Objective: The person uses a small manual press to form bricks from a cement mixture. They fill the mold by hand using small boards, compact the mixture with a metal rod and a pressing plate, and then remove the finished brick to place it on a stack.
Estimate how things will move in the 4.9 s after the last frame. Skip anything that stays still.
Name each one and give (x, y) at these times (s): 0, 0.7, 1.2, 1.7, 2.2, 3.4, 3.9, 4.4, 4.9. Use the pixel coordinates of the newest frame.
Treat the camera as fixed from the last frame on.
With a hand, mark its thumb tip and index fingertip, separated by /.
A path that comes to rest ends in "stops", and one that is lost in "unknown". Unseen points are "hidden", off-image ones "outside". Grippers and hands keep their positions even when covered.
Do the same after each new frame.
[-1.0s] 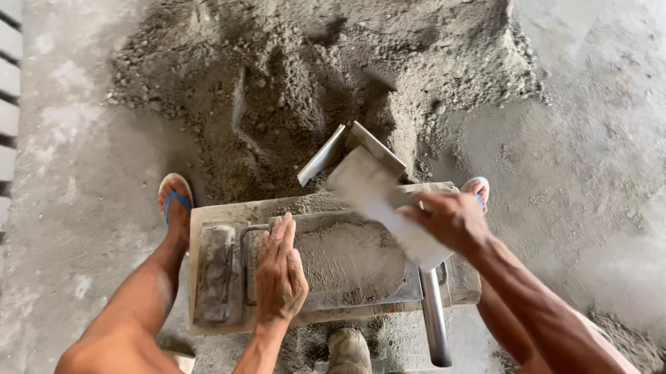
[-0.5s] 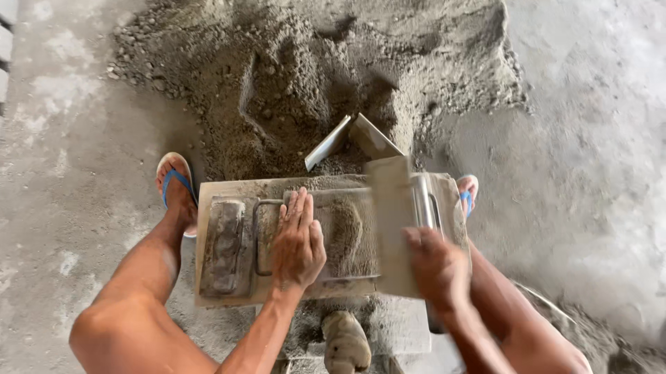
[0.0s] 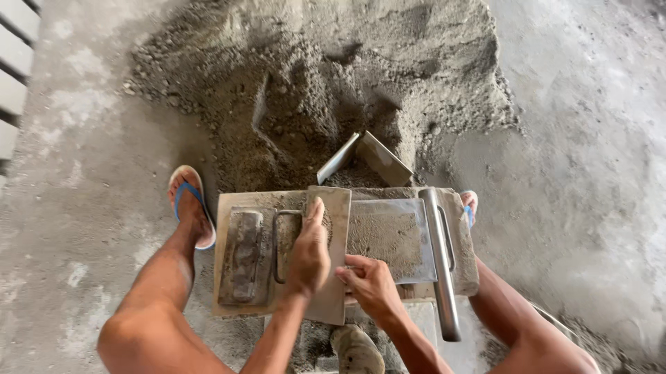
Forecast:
flat rectangular scraper board: (329, 256) outside outside hidden hidden hidden hidden hidden hidden
pressing plate with raised handle: (243, 257) (243, 257) (243, 257) (243, 257) (238, 249) (373, 239) (364, 235) (365, 230) (361, 236)
shiny metal rod: (439, 264) (439, 264) (439, 264) (439, 264) (439, 264) (473, 274) (493, 277) (417, 291) (421, 285)
left hand: (321, 233)/(323, 207) (661, 291)/(641, 282) (601, 290)/(590, 285) (314, 231)/(310, 229) (263, 246)/(233, 250) (413, 261)/(399, 214) (373, 279)/(356, 214) (362, 279)/(348, 220) (364, 281)/(348, 221)
right hand: (341, 274)/(337, 273) outside (594, 356)/(593, 341) (376, 254)/(367, 236) (461, 261)/(464, 248) (466, 274)/(473, 260) (444, 261)/(432, 268) (397, 256)/(390, 278) (391, 255)/(389, 274)

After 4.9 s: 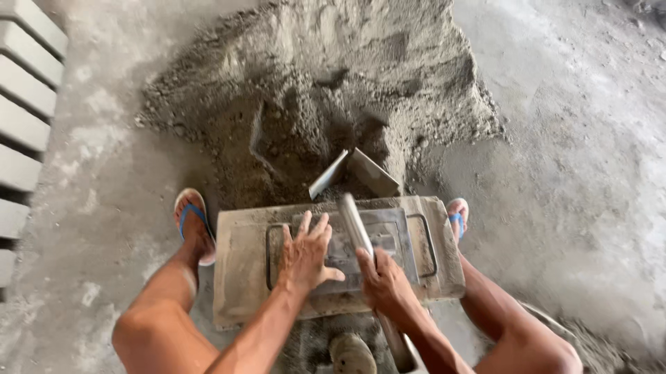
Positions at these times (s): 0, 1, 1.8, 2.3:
shiny metal rod: (374, 278) (365, 283) (390, 284) (377, 292)
right hand: (361, 257)/(362, 275) (366, 266)/(368, 282) (380, 263)/(377, 279) (370, 275)/(368, 291)

